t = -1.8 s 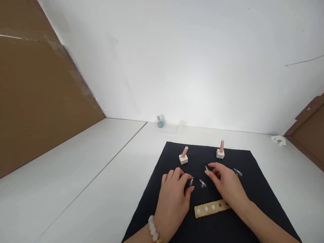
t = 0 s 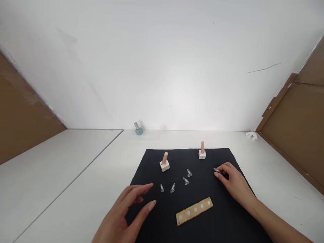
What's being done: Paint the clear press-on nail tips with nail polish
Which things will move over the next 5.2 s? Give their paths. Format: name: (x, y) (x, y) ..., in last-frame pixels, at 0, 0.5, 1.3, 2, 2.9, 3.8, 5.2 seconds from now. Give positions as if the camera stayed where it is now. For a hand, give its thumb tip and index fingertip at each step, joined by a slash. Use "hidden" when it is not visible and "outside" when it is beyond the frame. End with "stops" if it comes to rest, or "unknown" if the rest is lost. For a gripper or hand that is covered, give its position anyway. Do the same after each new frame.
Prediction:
clear nail tip on stand: (217, 171) (214, 199) (211, 198) (206, 198) (206, 204) (206, 204) (204, 201)
left hand: (150, 198)/(150, 188) (210, 199)/(211, 201) (205, 203)/(209, 205) (200, 201)/(210, 206) (208, 203)/(207, 213) (201, 203)/(206, 215) (200, 202)/(205, 210)
right hand: (216, 170)/(216, 173) (221, 199)/(212, 195) (209, 199)/(206, 205) (205, 195)/(199, 204) (206, 194)/(211, 204) (203, 188)/(209, 203) (203, 208)/(200, 197)

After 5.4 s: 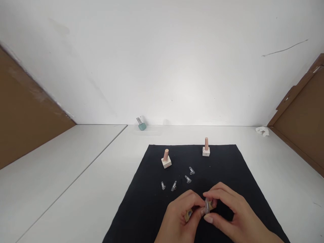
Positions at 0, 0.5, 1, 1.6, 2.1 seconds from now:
clear nail tip on stand: (207, 205) (205, 204) (178, 184) (151, 163) (145, 159)
pink polish brush cap: (166, 155) (166, 155) (166, 155) (164, 156) (190, 143)
left hand: (206, 205)/(211, 216) (201, 208)/(204, 215) unknown
right hand: (206, 215)/(202, 203) (210, 207)/(205, 189) (188, 170)/(184, 160) (157, 159)/(161, 160) (184, 142)/(184, 145)

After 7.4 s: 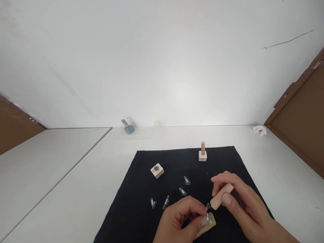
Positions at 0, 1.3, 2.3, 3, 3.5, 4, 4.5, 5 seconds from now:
clear nail tip on stand: hidden (208, 212) (207, 207) (212, 201) stops
square white nail polish bottle: (157, 171) (157, 171) (157, 171) (157, 171) (158, 173) (187, 169) (194, 181) (197, 186)
pink polish brush cap: (221, 196) (219, 189) (229, 167) (231, 167) (230, 175) (234, 179) (230, 193) (221, 194)
right hand: (222, 188)/(212, 180) (221, 185)/(210, 177) (232, 161)/(226, 154) (234, 162)/(227, 152) (234, 167)/(226, 158) (238, 180)/(233, 174) (233, 194)/(234, 191) (227, 198)/(226, 194)

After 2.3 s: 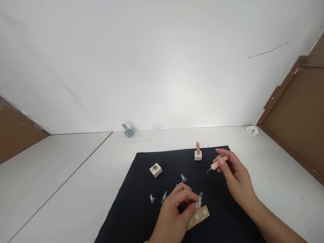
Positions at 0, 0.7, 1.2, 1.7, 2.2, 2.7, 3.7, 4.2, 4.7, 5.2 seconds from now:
clear nail tip on stand: (200, 200) (206, 196) stops
square white nail polish bottle: (156, 170) (156, 170) (156, 172) (181, 166) (187, 177) (190, 181) (186, 181) (179, 172) (153, 162) (150, 164)
pink polish brush cap: (219, 163) (221, 163) (218, 169) (220, 171) (215, 182) (208, 183) (206, 184) (214, 174) (214, 168) (217, 164)
left hand: (199, 202)/(200, 206) (200, 198)/(208, 206) (154, 175)/(148, 165) (174, 172)/(184, 159) (177, 182)/(193, 162) (180, 185)/(195, 166) (187, 187)/(191, 176) (179, 174)/(178, 168) (153, 162)/(149, 161) (186, 207)/(189, 216)
right hand: (221, 157)/(216, 152) (222, 158)/(218, 150) (221, 162)/(216, 155) (223, 171)/(220, 168) (218, 183)/(219, 181) (213, 186)/(212, 184) (209, 183)/(211, 186) (215, 174)/(217, 176) (218, 161)/(216, 166) (222, 159)/(220, 162)

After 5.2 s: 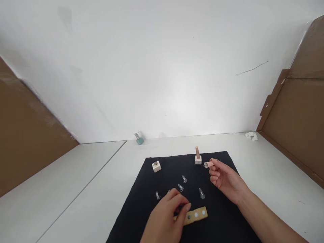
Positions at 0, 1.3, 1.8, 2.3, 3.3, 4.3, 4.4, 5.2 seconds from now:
clear nail tip on stand: (201, 194) (195, 187) (196, 190) (198, 194) (199, 196) (194, 192) (195, 193) (193, 190)
pink polish brush cap: (209, 164) (207, 174) (207, 177) (203, 181) (207, 173) (208, 173) (205, 175) (209, 168)
left hand: (184, 201)/(186, 210) (193, 188)/(194, 191) unknown
right hand: (212, 159)/(212, 163) (212, 165)/(207, 167) (207, 169)/(203, 173) (204, 172)/(202, 176) (206, 168)/(206, 172) (207, 164)/(206, 170) (205, 166)/(205, 171) (209, 164)/(208, 167)

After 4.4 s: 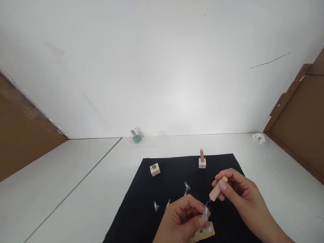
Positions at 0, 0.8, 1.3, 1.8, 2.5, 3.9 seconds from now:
clear nail tip on stand: (206, 212) (204, 208) (208, 210) (208, 211) (205, 207) (223, 235)
pink polish brush cap: (218, 188) (223, 180) (218, 199) (222, 179) (218, 205) (239, 181)
left hand: (211, 216)/(206, 218) (211, 212)/(206, 215) (211, 218)/(204, 218) (209, 219)/(204, 218) (196, 210)/(203, 204) (210, 230)/(218, 239)
right hand: (218, 177)/(216, 182) (223, 175)/(221, 178) (215, 187)/(212, 191) (222, 173)/(220, 176) (210, 219)/(199, 204) (232, 165)/(225, 159)

